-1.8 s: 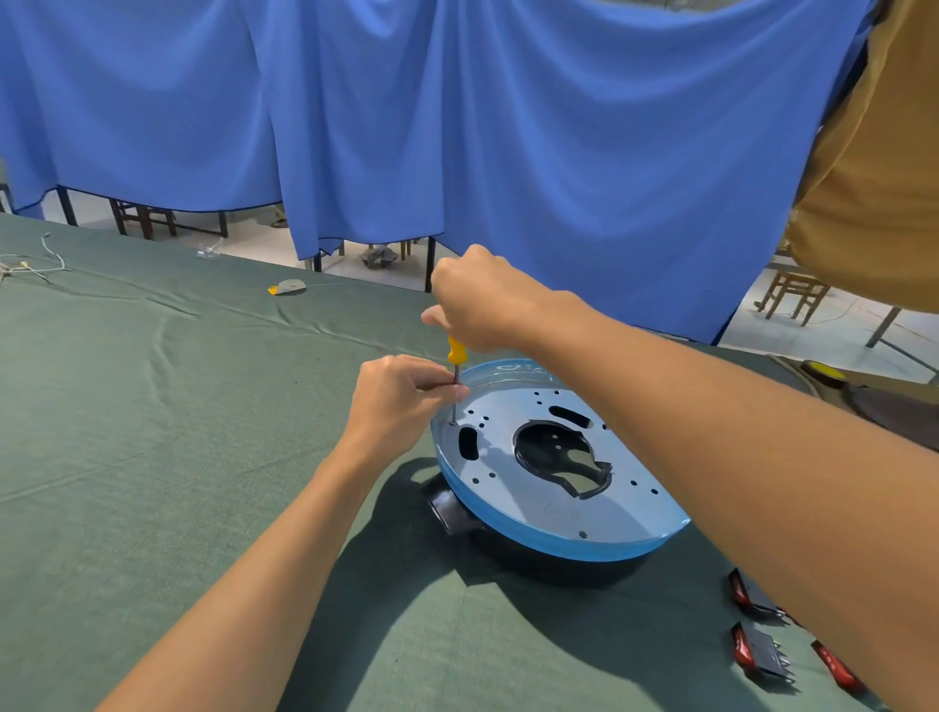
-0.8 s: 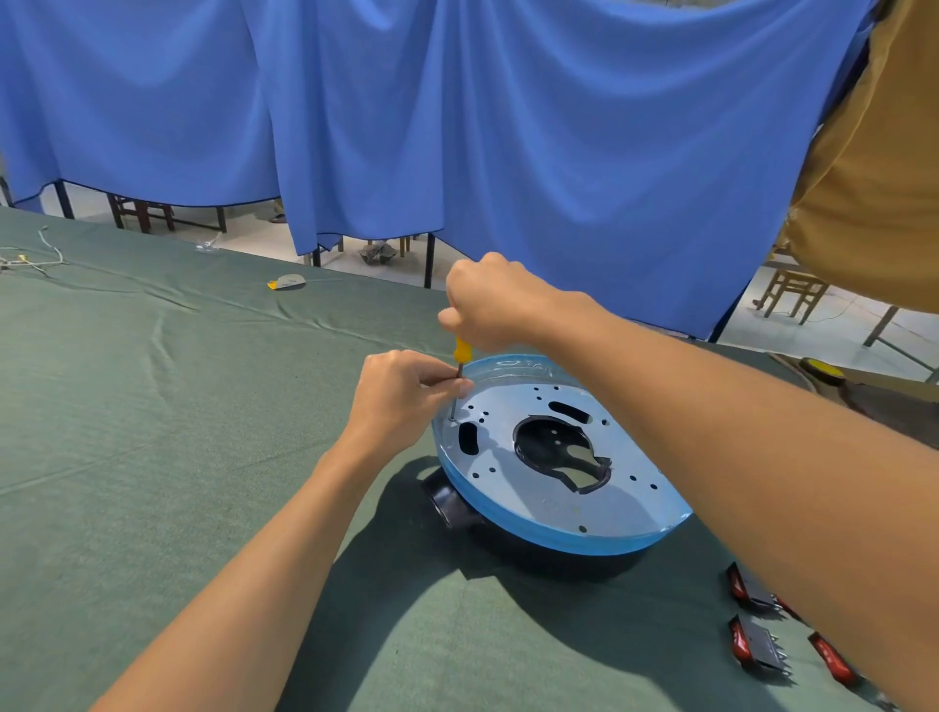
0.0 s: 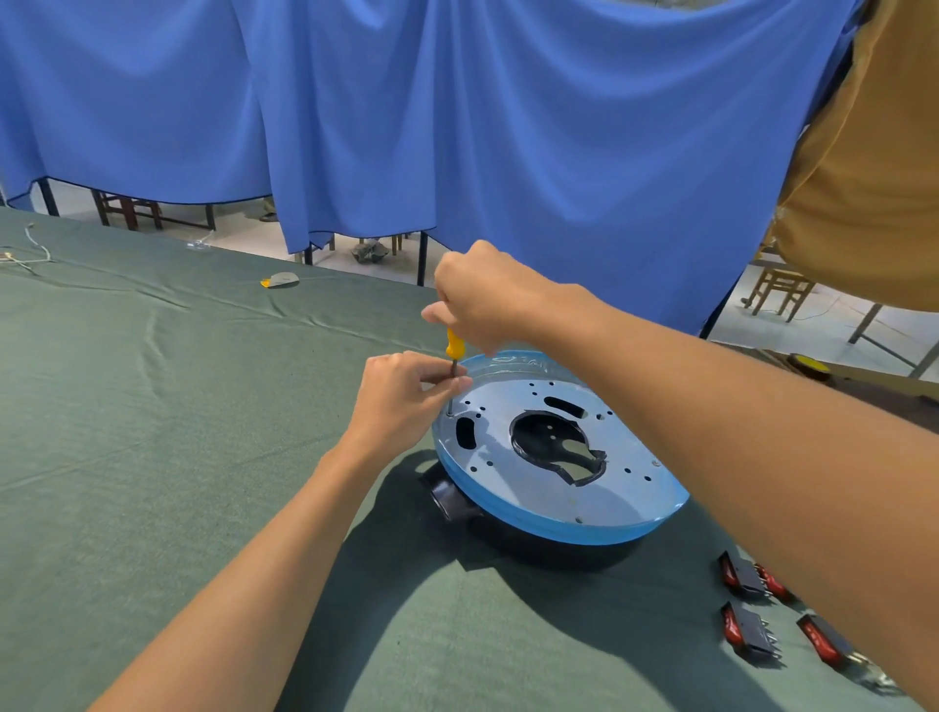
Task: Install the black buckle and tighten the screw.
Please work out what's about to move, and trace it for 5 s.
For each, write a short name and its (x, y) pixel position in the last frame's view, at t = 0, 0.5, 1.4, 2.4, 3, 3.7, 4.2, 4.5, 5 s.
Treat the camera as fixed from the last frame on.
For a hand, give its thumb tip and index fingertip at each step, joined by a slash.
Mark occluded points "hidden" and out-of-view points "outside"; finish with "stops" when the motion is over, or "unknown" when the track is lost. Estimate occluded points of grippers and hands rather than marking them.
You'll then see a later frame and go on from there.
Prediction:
right hand: (436, 304)/(465, 307) (436, 300)/(467, 305) (454, 335)/(467, 325) (450, 352)/(453, 340) (452, 340)/(468, 341) (467, 326)/(482, 342) (451, 329)/(464, 339) (468, 359)/(461, 352) (460, 352)/(479, 340)

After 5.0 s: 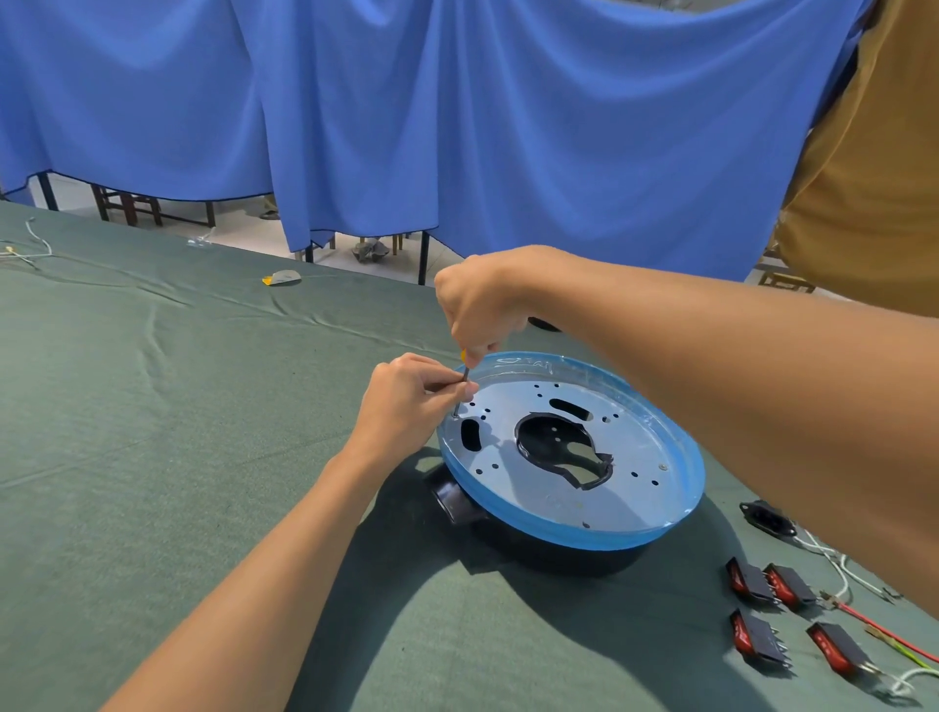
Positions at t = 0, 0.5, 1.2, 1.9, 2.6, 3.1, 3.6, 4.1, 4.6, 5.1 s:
yellow-handled screwdriver: (467, 357) (474, 350) (472, 362) (471, 371) (464, 373) (466, 368) (467, 364) (468, 359) (547, 354) (679, 423)
left hand: (475, 385)/(471, 382) (474, 384)/(472, 382) (476, 386)/(475, 383) (475, 385)/(476, 386) (475, 388)/(477, 391) (473, 388)/(475, 392) (471, 384)/(475, 387) (410, 383)/(438, 365) (452, 415)/(457, 429) (461, 395)/(467, 395)
right hand: (467, 353)/(487, 341) (460, 342)/(477, 352) (459, 359)/(478, 347) (465, 359)/(472, 362) (463, 341)/(473, 342) (465, 360)/(468, 355) (460, 366)/(472, 348) (453, 354)/(479, 349) (544, 339)/(568, 369) (662, 398)/(651, 417)

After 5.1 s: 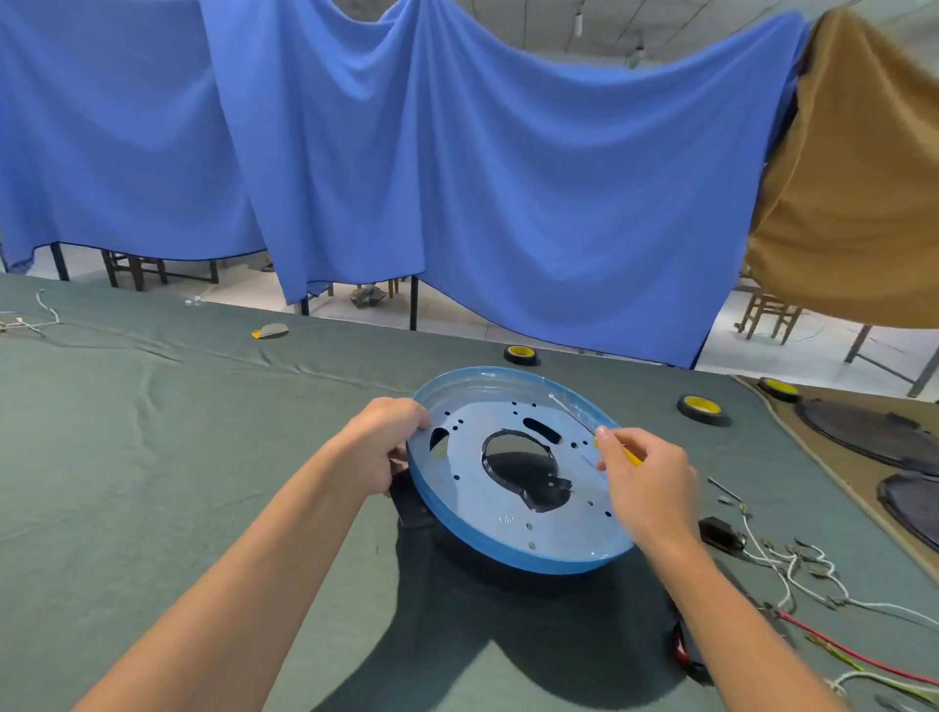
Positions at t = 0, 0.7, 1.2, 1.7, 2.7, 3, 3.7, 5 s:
round blue and black appliance housing: (525, 473) (506, 386) (528, 445) (499, 473) (494, 469) (497, 465) (492, 468) (487, 466)
yellow-handled screwdriver: (616, 445) (698, 463) (744, 484) (634, 466) (641, 519) (632, 499) (636, 541) (636, 541)
small metal nut: (726, 501) (726, 501) (726, 501) (726, 501) (726, 501) (726, 501) hidden (577, 444)
left hand: (422, 431)/(429, 430) (482, 374)/(502, 309) (534, 439)/(568, 415) (513, 536)/(507, 470) (570, 483)/(574, 456) (545, 487)/(549, 463) (556, 469)/(563, 448) (572, 456)/(553, 479)
right hand: (604, 423)/(595, 441) (713, 456)/(685, 468) (762, 474)/(732, 483) (648, 460)/(631, 465) (650, 527)/(654, 526) (635, 518)/(641, 517) (739, 500)/(711, 489) (586, 442)/(577, 438)

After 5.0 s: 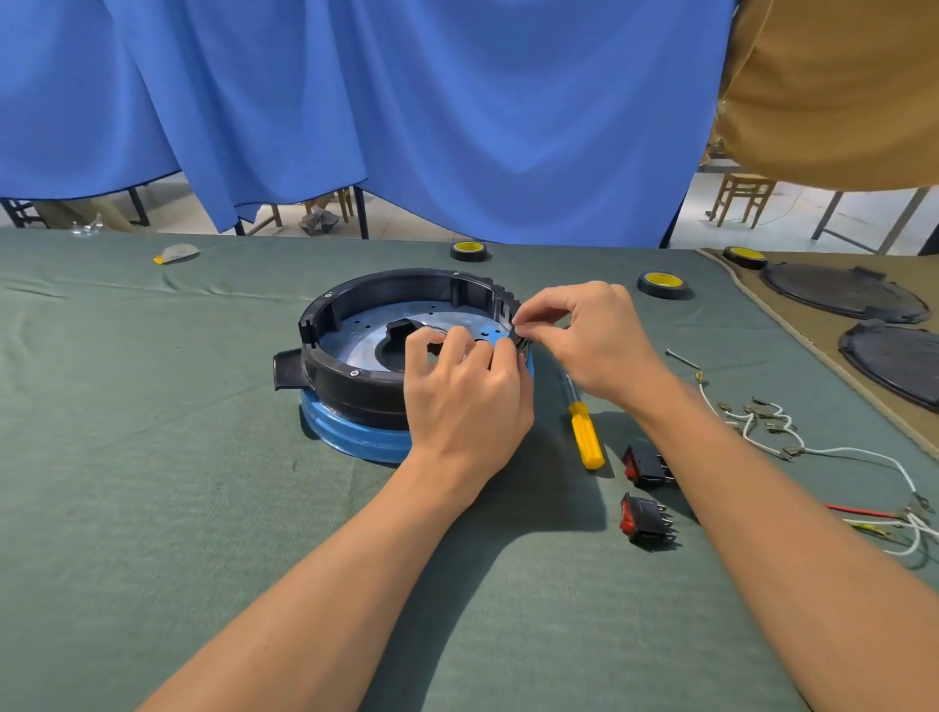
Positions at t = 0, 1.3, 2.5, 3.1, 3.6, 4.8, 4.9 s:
round blue and black appliance housing: (411, 364) (416, 367) (415, 358) (417, 346) (462, 243) (484, 374) (483, 378)
long silver screw: (682, 358) hidden (557, 323) (564, 325) (588, 233) (430, 301) (415, 305)
left hand: (504, 340)/(487, 369) (491, 363)/(497, 342) (534, 378)/(488, 318) (506, 395)/(484, 303) (542, 182)/(458, 140) (361, 319)/(397, 359) (360, 324)/(400, 361)
right hand: (523, 323)/(512, 321) (661, 361)/(654, 351) (551, 323)/(538, 303) (558, 323)/(542, 304) (582, 231)/(574, 210) (441, 282)/(430, 277) (429, 285)/(416, 279)

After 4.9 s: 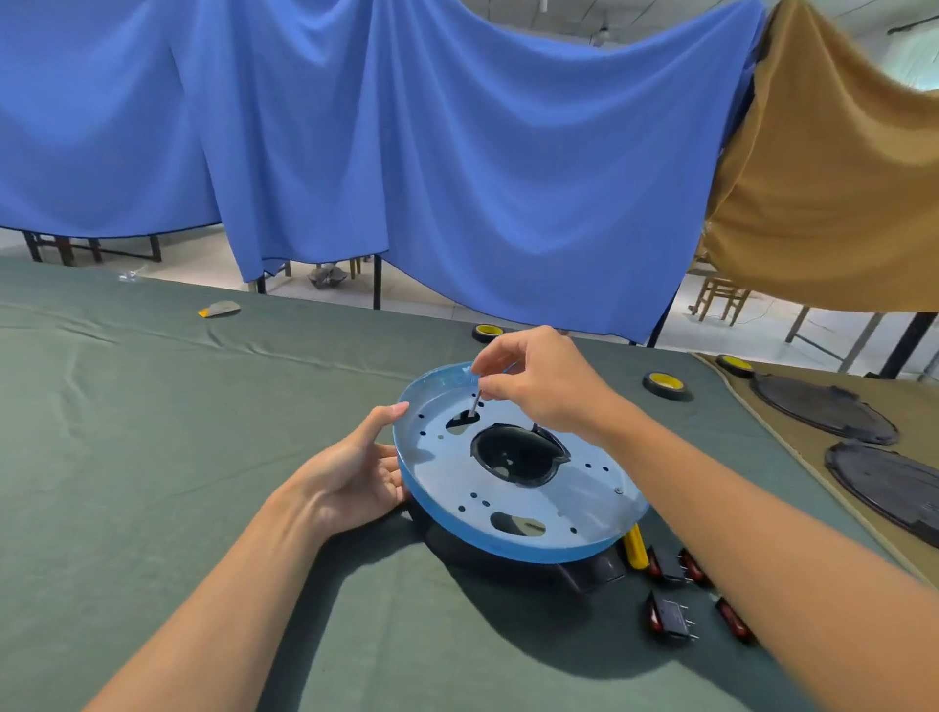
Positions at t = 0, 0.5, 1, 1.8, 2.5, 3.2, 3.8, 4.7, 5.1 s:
round blue and black appliance housing: (519, 467) (517, 471) (516, 472) (518, 470) (519, 469) (517, 468) (516, 467) (507, 466) (533, 481)
yellow-handled screwdriver: (634, 545) (634, 545) (634, 545) (634, 545) (634, 545) (634, 545) (634, 545) (661, 398) (534, 380)
long silver screw: (475, 401) (400, 410) (399, 417) (395, 425) (398, 425) (412, 447) (425, 468) stops
left hand: (419, 409)/(441, 441) (412, 395)/(441, 451) (413, 396)/(442, 450) (413, 396)/(439, 450) (414, 396)/(440, 449) (411, 394)/(439, 451) (418, 401)/(426, 452) (403, 398)/(408, 457) (420, 418)/(434, 471)
right hand: (484, 382)/(475, 376) (435, 381)/(425, 383) (434, 378)/(420, 382) (425, 409)/(413, 407) (427, 415)/(420, 412) (410, 385)/(452, 406) (642, 427)/(643, 421) (656, 376)/(679, 359) (533, 345)/(561, 318)

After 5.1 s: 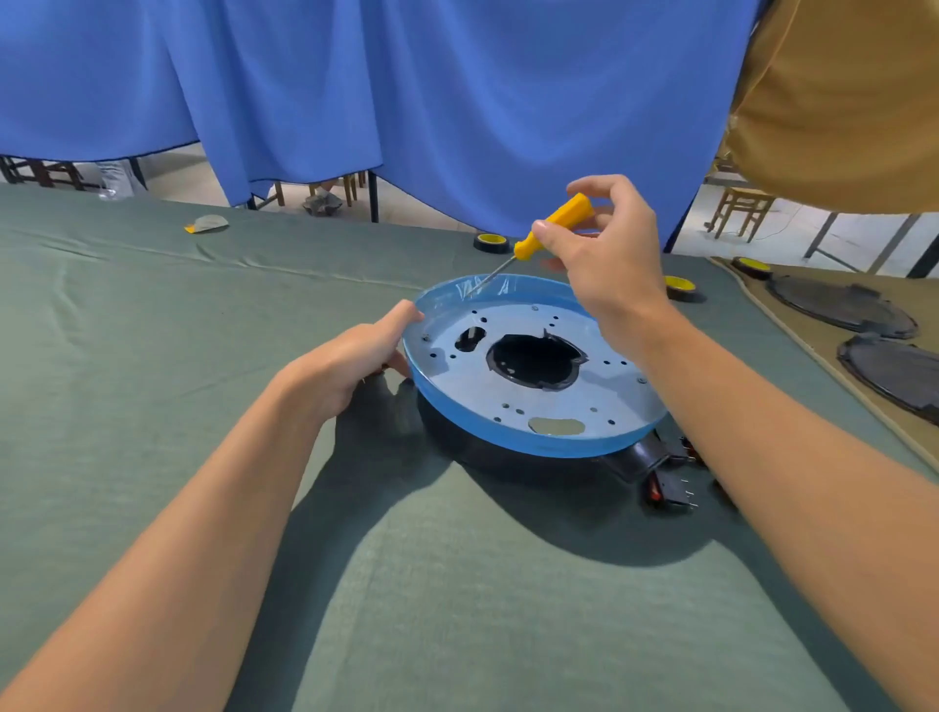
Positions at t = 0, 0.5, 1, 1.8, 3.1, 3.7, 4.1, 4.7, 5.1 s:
yellow-handled screwdriver: (534, 241) (458, 253) (438, 255) (447, 258) (418, 257) (431, 261) (420, 263) stops
left hand: (417, 312)/(434, 364) (420, 315)/(425, 366) (415, 313)/(432, 337) (402, 311)/(425, 299) (437, 295)/(424, 286) (435, 299)/(441, 299) (435, 299)/(441, 306) (438, 304)/(440, 305) (429, 303)/(441, 303)
right hand: (534, 222)/(565, 191) (456, 226)/(466, 190) (436, 230)/(442, 190) (457, 237)/(448, 192) (413, 219)/(436, 204) (414, 217)/(443, 218) (403, 234)/(410, 229) (398, 217)/(421, 211) (417, 233)/(411, 231)

